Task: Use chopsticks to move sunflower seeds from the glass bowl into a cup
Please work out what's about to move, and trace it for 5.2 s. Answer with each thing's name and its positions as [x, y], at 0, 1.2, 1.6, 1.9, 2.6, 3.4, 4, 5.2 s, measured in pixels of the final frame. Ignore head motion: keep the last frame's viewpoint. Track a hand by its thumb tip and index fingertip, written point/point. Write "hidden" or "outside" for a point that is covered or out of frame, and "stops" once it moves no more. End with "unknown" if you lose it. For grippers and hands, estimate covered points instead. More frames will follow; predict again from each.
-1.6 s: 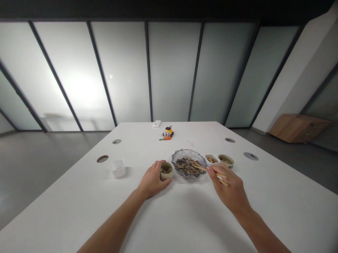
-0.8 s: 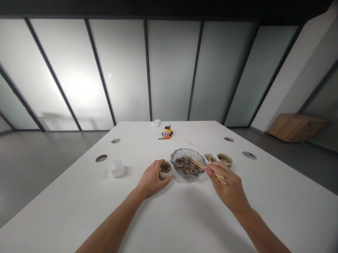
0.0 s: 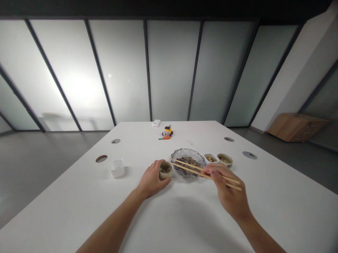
pair of wooden chopsticks: [205, 174] [203, 176] [209, 168] [208, 169] [206, 169] [206, 169] [207, 170] [195, 179]
right hand: [212, 169]/[204, 172] [209, 173]/[202, 176] [211, 167]/[208, 167] [207, 167]/[205, 169] [211, 167]/[206, 168] [206, 168]/[204, 169] [206, 168]/[204, 170] [203, 173]/[198, 179]

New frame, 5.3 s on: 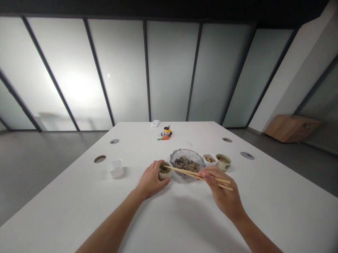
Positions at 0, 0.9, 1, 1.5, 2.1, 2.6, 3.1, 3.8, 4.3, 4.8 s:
pair of wooden chopsticks: [198, 176] [203, 169] [203, 169] [201, 169] [204, 170] [203, 171] [203, 170] [202, 168] stops
right hand: [205, 172]/[200, 177] [205, 168]/[202, 171] [205, 168]/[202, 171] [202, 170]/[199, 171] [204, 169]/[200, 170] [202, 169]/[200, 171] [205, 168]/[201, 169] [205, 167]/[202, 167] [201, 169]/[197, 167] [201, 169]/[198, 170]

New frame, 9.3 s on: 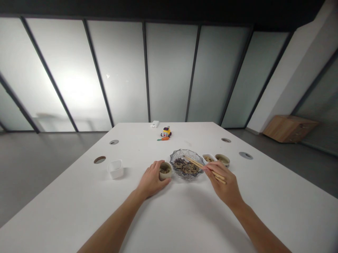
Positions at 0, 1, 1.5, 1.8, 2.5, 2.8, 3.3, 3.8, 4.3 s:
right hand: [206, 168]/[203, 170] [203, 169]/[201, 173] [202, 170]/[200, 172] [200, 172]/[197, 174] [206, 169]/[202, 170] [210, 167]/[204, 173] [205, 167]/[202, 168] [206, 167]/[203, 170] [209, 168]/[203, 174]

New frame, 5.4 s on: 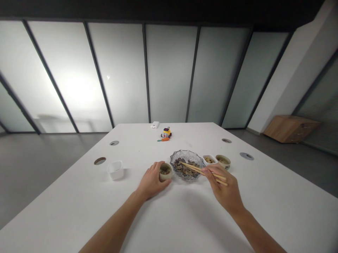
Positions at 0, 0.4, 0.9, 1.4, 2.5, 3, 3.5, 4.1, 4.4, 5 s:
pair of wooden chopsticks: [203, 172] [198, 175] [201, 172] [200, 172] [199, 174] [203, 170] [202, 173] [197, 174] stops
right hand: [206, 169]/[203, 174] [205, 171]/[201, 177] [201, 172]/[198, 174] [200, 172]/[197, 175] [200, 172]/[198, 176] [207, 169]/[202, 171] [204, 172]/[200, 175] [197, 173]/[195, 175] stops

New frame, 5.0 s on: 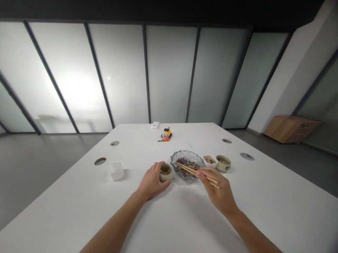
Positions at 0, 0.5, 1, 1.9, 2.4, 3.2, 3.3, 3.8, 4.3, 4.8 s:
pair of wooden chopsticks: [198, 174] [202, 172] [202, 172] [172, 152] [169, 149] [190, 164] [199, 168] [205, 167] [205, 169] [203, 170]
left hand: [168, 181]/[166, 165] [167, 181]/[166, 165] [167, 180]/[165, 164] [161, 175]/[159, 160] [162, 175]/[159, 160] [164, 177]/[161, 162] [165, 178]/[162, 162] stops
right hand: [199, 173]/[196, 175] [206, 170]/[201, 172] [206, 171]/[201, 173] [167, 147]/[169, 153] [161, 146]/[167, 151] [195, 157]/[192, 164] [203, 158]/[198, 164] [210, 159]/[206, 164] [206, 161]/[204, 166] [205, 162]/[203, 167]

